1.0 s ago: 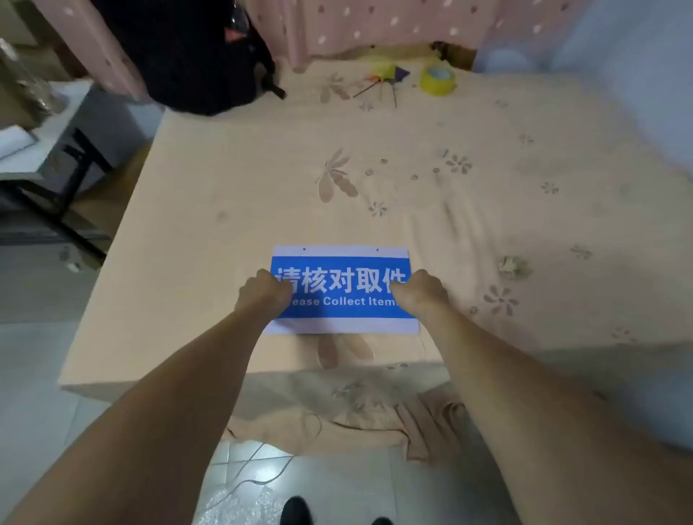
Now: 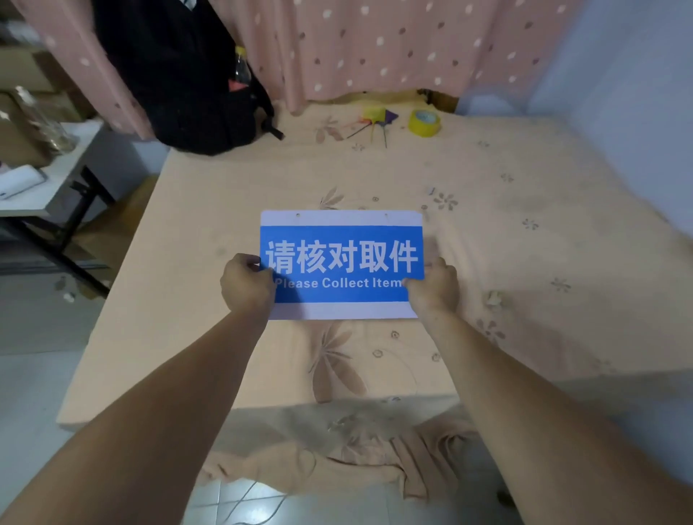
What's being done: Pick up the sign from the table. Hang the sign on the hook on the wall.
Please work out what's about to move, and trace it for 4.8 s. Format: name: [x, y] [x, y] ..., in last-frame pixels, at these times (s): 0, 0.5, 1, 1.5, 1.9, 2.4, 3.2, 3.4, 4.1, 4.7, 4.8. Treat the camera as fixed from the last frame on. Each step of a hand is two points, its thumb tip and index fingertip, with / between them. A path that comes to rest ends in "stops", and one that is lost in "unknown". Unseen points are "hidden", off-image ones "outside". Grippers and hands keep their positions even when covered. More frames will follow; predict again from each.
blue and white sign: [342, 265] outside outside hidden hidden hidden hidden hidden hidden hidden hidden
left hand: [262, 271]/[259, 263] outside unknown
right hand: [410, 280]/[421, 269] [486, 37]/[524, 5] outside unknown

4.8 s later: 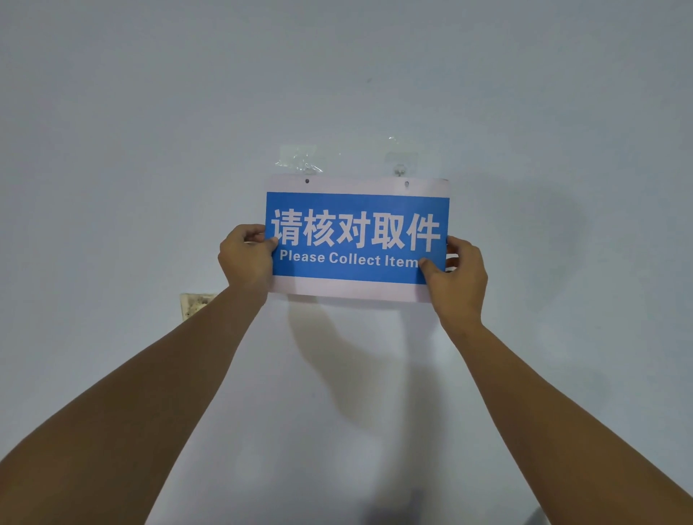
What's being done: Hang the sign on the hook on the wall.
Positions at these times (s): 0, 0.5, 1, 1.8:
left hand: [272, 234]/[263, 229] [274, 240]/[266, 236] [278, 247]/[268, 244] [275, 251]/[266, 245]
right hand: [424, 257]/[445, 241] [423, 267]/[447, 252] [433, 246]/[449, 224] [414, 256]/[430, 251]

